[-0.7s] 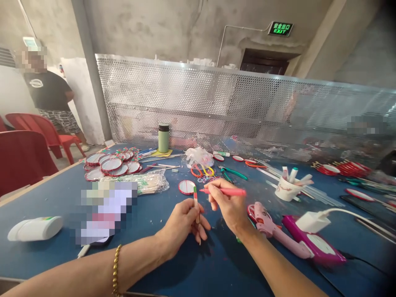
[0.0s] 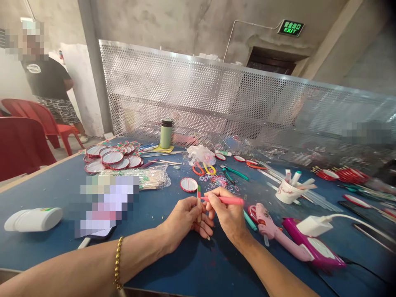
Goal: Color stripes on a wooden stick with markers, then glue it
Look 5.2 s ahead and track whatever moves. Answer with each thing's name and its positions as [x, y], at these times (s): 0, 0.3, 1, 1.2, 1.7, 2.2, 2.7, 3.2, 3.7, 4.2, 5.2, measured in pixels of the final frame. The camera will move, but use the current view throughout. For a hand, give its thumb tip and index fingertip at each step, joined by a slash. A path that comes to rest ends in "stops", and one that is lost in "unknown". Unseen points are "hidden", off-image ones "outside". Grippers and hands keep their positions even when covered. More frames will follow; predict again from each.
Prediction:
left hand: [211, 200]/[210, 213] [210, 203]/[209, 214] [210, 203]/[208, 216] [208, 204]/[208, 216] [205, 205]/[206, 215] stops

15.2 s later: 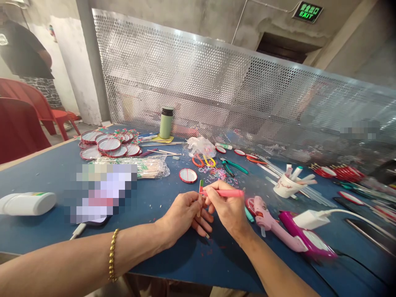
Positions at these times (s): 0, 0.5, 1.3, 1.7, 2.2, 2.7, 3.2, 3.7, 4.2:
pink marker: [223, 193] [224, 193] [223, 195] [223, 194] [232, 189] [226, 198] stops
left hand: [210, 195]/[208, 209] [212, 196]/[208, 209] [212, 195]/[208, 210] [212, 195]/[208, 211] [208, 194]/[207, 204] [215, 192]/[209, 199] [217, 193]/[211, 201] stops
right hand: [206, 186]/[206, 195] [207, 185]/[206, 194] [207, 186]/[205, 194] [205, 187]/[204, 195] [218, 180]/[214, 186] [214, 188]/[209, 194] stops

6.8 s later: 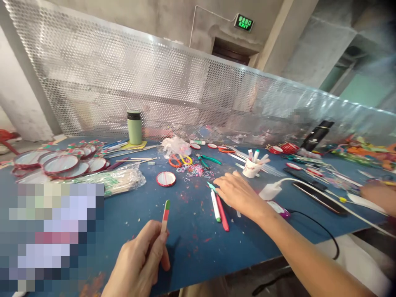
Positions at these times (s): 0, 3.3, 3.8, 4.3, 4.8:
wooden stick with colored stripes: [163, 231] [177, 233] [176, 231] [174, 229] [173, 235]
teal marker: [213, 187] hidden hidden hidden [234, 229]
left hand: [170, 231]/[168, 252] [170, 243]/[178, 246] unknown

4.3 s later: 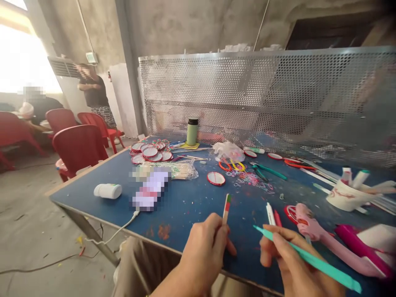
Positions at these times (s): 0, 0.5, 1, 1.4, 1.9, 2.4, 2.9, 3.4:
wooden stick with colored stripes: [224, 223] [223, 225] [224, 227] [235, 237] [232, 236] [232, 233] [233, 236] [233, 239]
teal marker: hidden [296, 246] [288, 236] [289, 218] [282, 222] [273, 222] [269, 219] [269, 219]
left hand: [228, 225]/[230, 239] [233, 222]/[230, 234] [233, 222]/[232, 234] [249, 225]/[245, 234] [241, 220]/[242, 231] [241, 226]/[246, 236] stops

